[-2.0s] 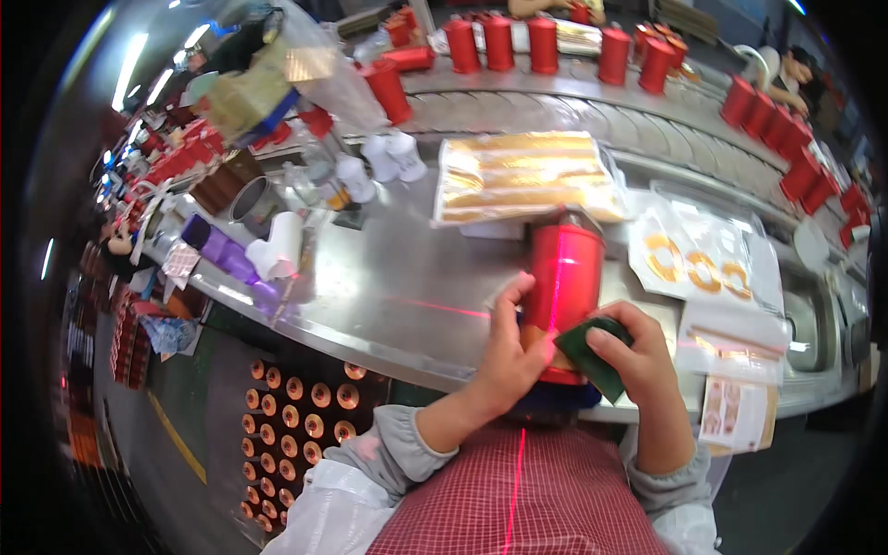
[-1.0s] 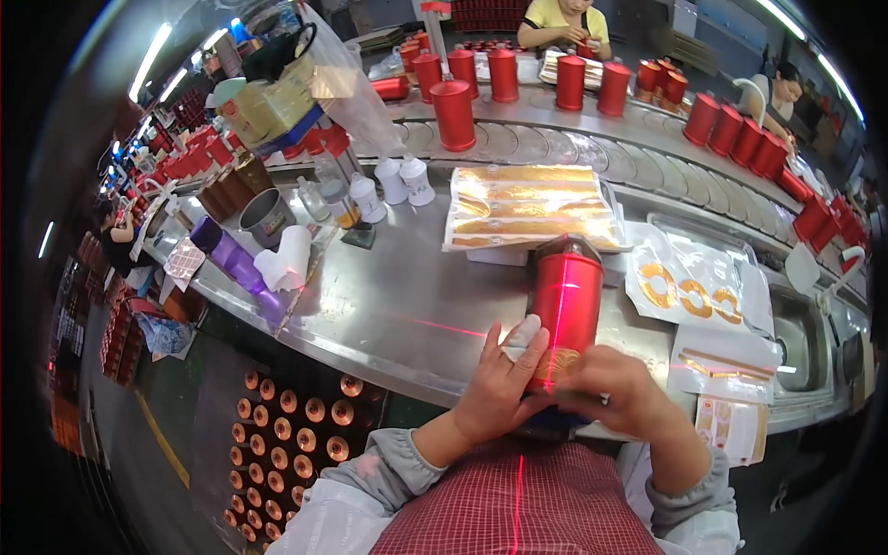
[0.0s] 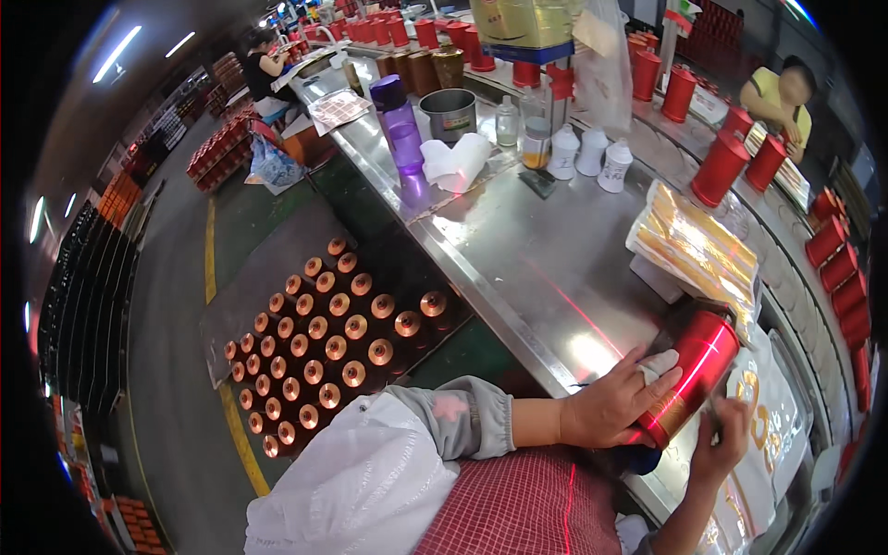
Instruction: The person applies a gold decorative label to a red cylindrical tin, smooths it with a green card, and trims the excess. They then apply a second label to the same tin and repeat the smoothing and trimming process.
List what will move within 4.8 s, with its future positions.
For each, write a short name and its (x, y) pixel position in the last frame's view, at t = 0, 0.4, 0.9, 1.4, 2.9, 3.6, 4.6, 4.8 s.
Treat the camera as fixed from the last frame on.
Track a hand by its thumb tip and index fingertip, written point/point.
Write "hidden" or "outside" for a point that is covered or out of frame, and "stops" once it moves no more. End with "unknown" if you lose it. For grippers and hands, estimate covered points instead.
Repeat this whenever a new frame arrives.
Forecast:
red cylindrical tin: (690, 372) (686, 370) (684, 368) (693, 368) (710, 350) (698, 359) (687, 367) (685, 368)
green card: (713, 422) (707, 395) (678, 432) (696, 448) (729, 420) (729, 402) (704, 395) (692, 426)
gold label strip: (669, 413) (659, 405) (658, 403) (675, 406) hidden (684, 399) (661, 400) (657, 402)
left hand: (646, 444)/(678, 366) (635, 435)/(670, 357) (636, 432)/(671, 356) (654, 446)/(679, 360) (688, 436)/(700, 359) (668, 441)/(688, 363) (640, 433)/(667, 355) (628, 429)/(641, 374)
right hand: (692, 413)/(705, 410) (679, 425)/(691, 411) (673, 435)/(686, 421) (702, 433)/(713, 422) (733, 415)/(738, 401) (713, 413)/(723, 405) (680, 422)/(694, 404) (677, 435)/(690, 424)

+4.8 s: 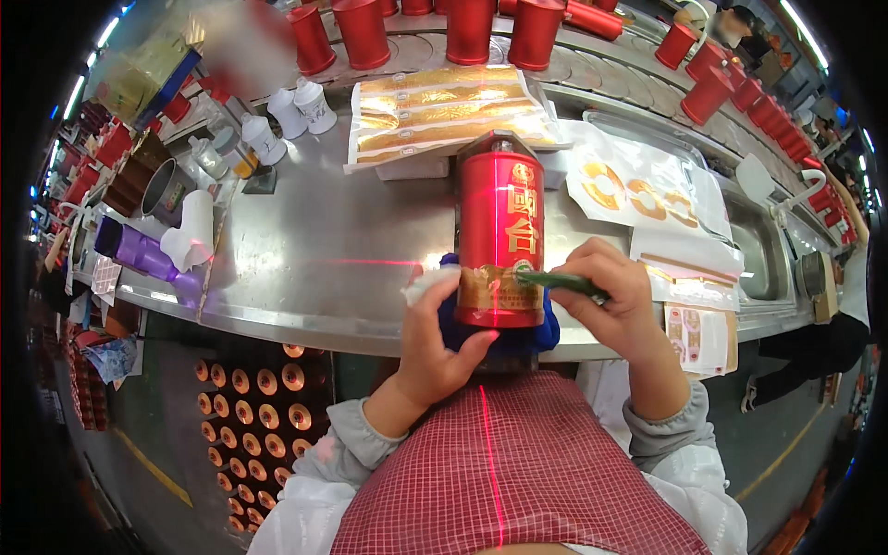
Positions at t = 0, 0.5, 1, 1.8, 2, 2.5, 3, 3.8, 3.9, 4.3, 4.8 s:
green card: (558, 283) (566, 287) (558, 306) (551, 274) (549, 297) (551, 290) (553, 312) (551, 291) (547, 278) (577, 279) (552, 247)
left hand: (496, 335)/(455, 280) (469, 338)/(458, 300) (486, 330)/(484, 261) (505, 332)/(465, 253) (501, 336)/(455, 255) (503, 334)/(455, 251) (505, 332)/(448, 249) (506, 332)/(447, 248) (504, 332)/(447, 248) (484, 349)/(480, 324) (501, 325)/(464, 247)
right hand: (550, 304)/(553, 283) (562, 295)/(564, 286) (552, 311)/(553, 290) (547, 299)/(550, 278) (541, 291)/(546, 271) (545, 295)/(547, 268) (548, 301)/(552, 281) (547, 306)/(550, 280) (541, 310)/(544, 287) (567, 292)/(567, 278) (545, 276)/(552, 257)

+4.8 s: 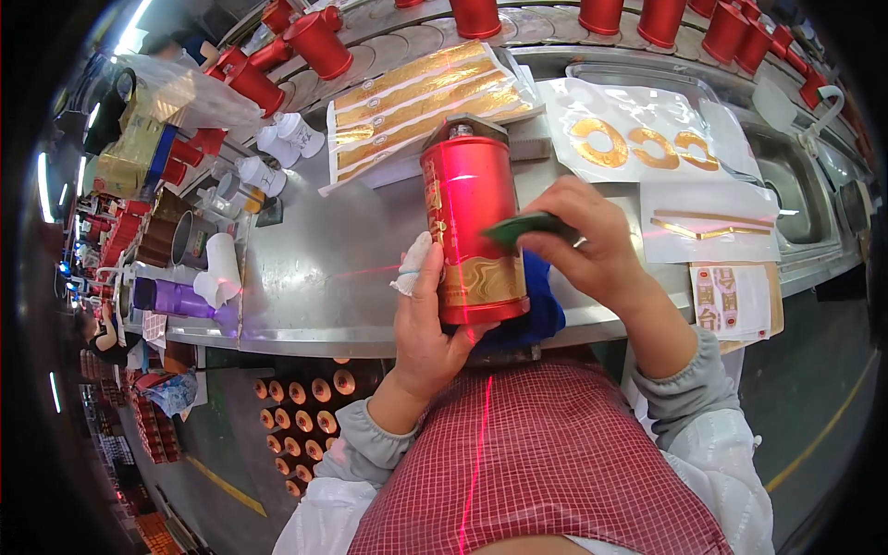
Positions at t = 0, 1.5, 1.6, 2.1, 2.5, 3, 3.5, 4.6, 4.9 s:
red cylindrical tin: (472, 225) (477, 224) (475, 228) (479, 225) (479, 224) (475, 224) (476, 228) (467, 223) (468, 205)
green card: (527, 229) (542, 225) (524, 308) (529, 274) (540, 231) (540, 272) (517, 324) (526, 309) (482, 309)
left hand: (496, 316)/(436, 246) (497, 323)/(431, 250) (500, 317)/(434, 248) (503, 316)/(437, 245) (503, 323)/(440, 248) (498, 325)/(436, 252) (494, 324)/(435, 254) (490, 322)/(445, 264) (477, 345)/(448, 280)
right hand: (527, 261)/(527, 240) (532, 275)/(528, 254) (533, 308)/(523, 285) (533, 287)/(531, 269) (541, 257)/(540, 235) (538, 276)/(527, 251) (536, 309)/(523, 286) (520, 308)/(518, 287) (488, 329)/(486, 295)

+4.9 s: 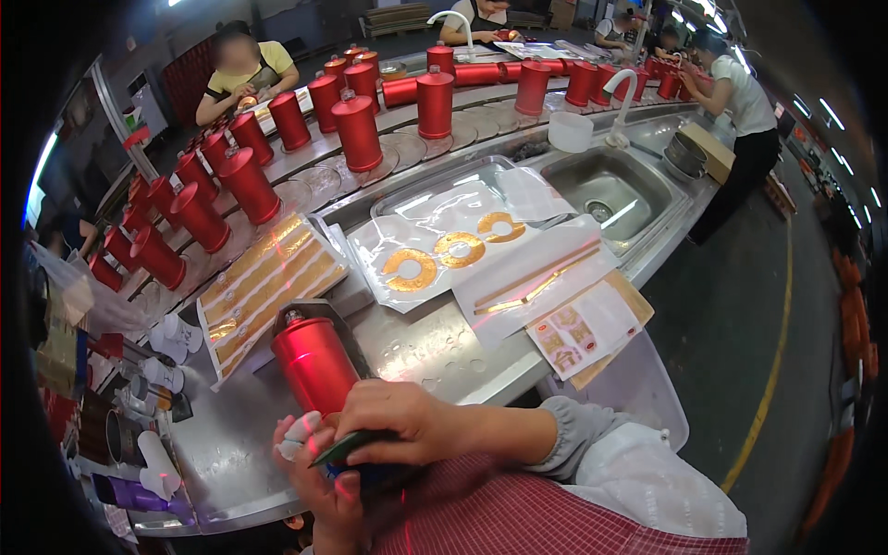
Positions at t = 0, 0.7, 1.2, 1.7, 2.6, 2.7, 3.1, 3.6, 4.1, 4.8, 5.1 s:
red cylindrical tin: (316, 372) (327, 383) stops
green card: (347, 448) (296, 452) (304, 453) (305, 458) (313, 464) (315, 468) (371, 484) (382, 396) (376, 425) (393, 440) (390, 403)
left hand: (361, 473)/(324, 433) (278, 455)/(279, 432) (287, 459)/(287, 435) (278, 463)/(292, 444) (293, 465)/(297, 448) (297, 469)/(296, 453) (359, 492)/(353, 484) (370, 476)/(296, 434) (376, 448)/(306, 410) stops
right hand: (358, 460)/(344, 438) (572, 432)/(560, 425) (546, 455)/(547, 455) (527, 462)/(529, 456) (483, 425)/(477, 410) (493, 425)/(488, 411) (468, 479)/(441, 459) (385, 412)/(370, 396) (369, 408)/(354, 395) (397, 423)/(376, 415) (395, 413)/(378, 402)

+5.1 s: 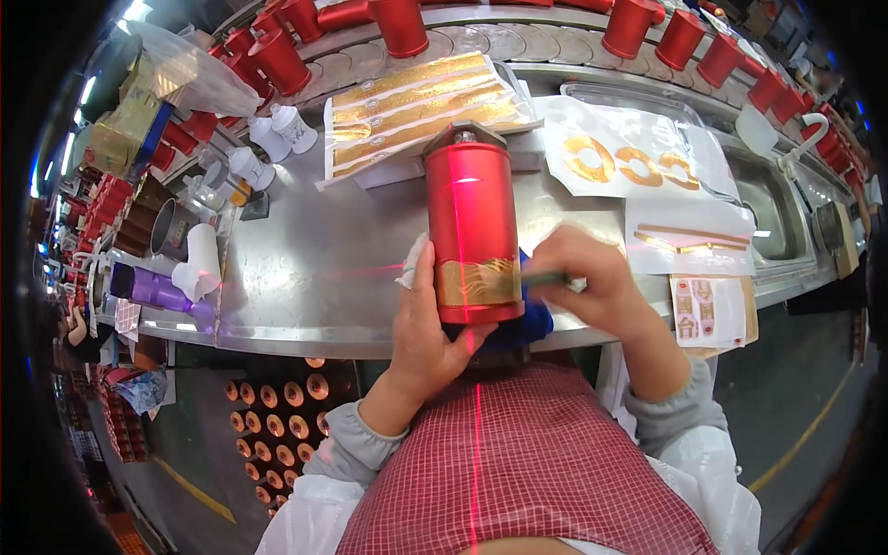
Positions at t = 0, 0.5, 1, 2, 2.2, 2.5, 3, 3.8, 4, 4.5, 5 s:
green card: (541, 280) (571, 268) (552, 309) hidden hidden hidden hidden hidden hidden hidden hidden
gold label strip: (479, 283) (481, 287) (488, 288) (472, 289) (473, 290) (476, 287) (493, 286) (476, 287) (475, 290) (482, 253) (476, 204)
left hand: (491, 324)/(427, 248) (472, 356)/(456, 317) (481, 314)/(470, 267) (468, 329)/(405, 254) (465, 330)/(410, 254) (463, 315)/(444, 238) (463, 293)/(500, 237) (386, 297)/(386, 284) (363, 323)/(347, 291) (469, 300)/(420, 225) (412, 262)/(407, 210)
right hand: (537, 293)/(532, 272) (564, 279)/(567, 263) (549, 308)/(545, 288) (506, 328)/(517, 251) (504, 328)/(515, 249) (502, 329)/(516, 244) (499, 327)/(514, 246) (500, 326)/(513, 248) (485, 327)/(497, 253) (527, 316)/(533, 276) (459, 320)/(463, 265)

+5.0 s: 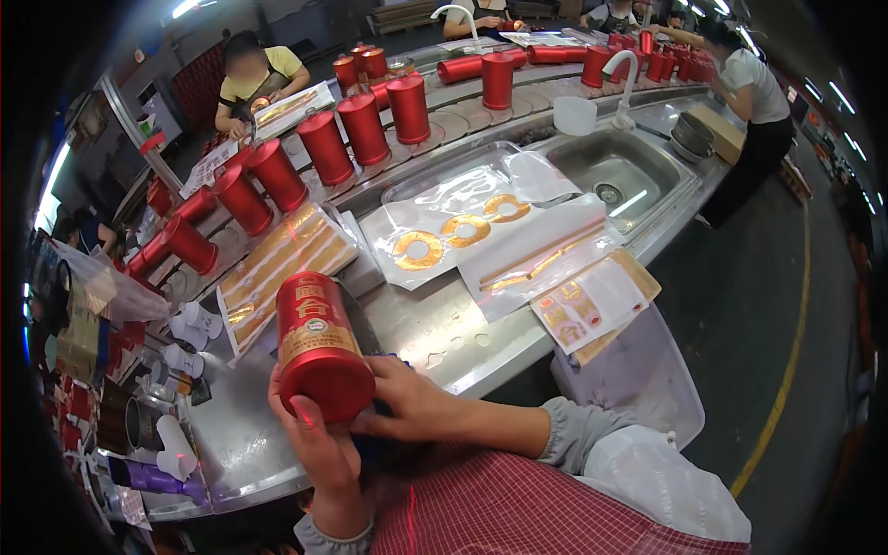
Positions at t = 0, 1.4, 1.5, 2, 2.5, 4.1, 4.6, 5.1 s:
red cylindrical tin: (320, 347) (332, 354) (336, 354) (342, 357) (353, 360) (343, 352) stops
green card: hidden (688, 351) (683, 368) hidden hidden (163, 166) (493, 295) (521, 308)
gold label strip: (319, 340) (688, 326) (680, 324) hidden hidden hidden hidden hidden
gold label strip: (260, 248) (260, 248) (260, 248) (260, 248) (273, 242) (183, 236) (337, 389) (374, 381)
left hand: (289, 398)/(284, 361) (358, 417)/(298, 376) (359, 418)/(301, 374) (377, 425)/(321, 388) (395, 428)/(345, 385) (216, 340)/(275, 326) (319, 413)/(325, 410) (330, 401)/(335, 405)
right hand: (358, 423)/(343, 383) (709, 323)/(694, 323) (696, 332)/(683, 345) (718, 266)/(713, 256) (324, 202)/(341, 189) (90, 163)/(137, 127) (482, 291)/(502, 299) (507, 296)/(518, 308)

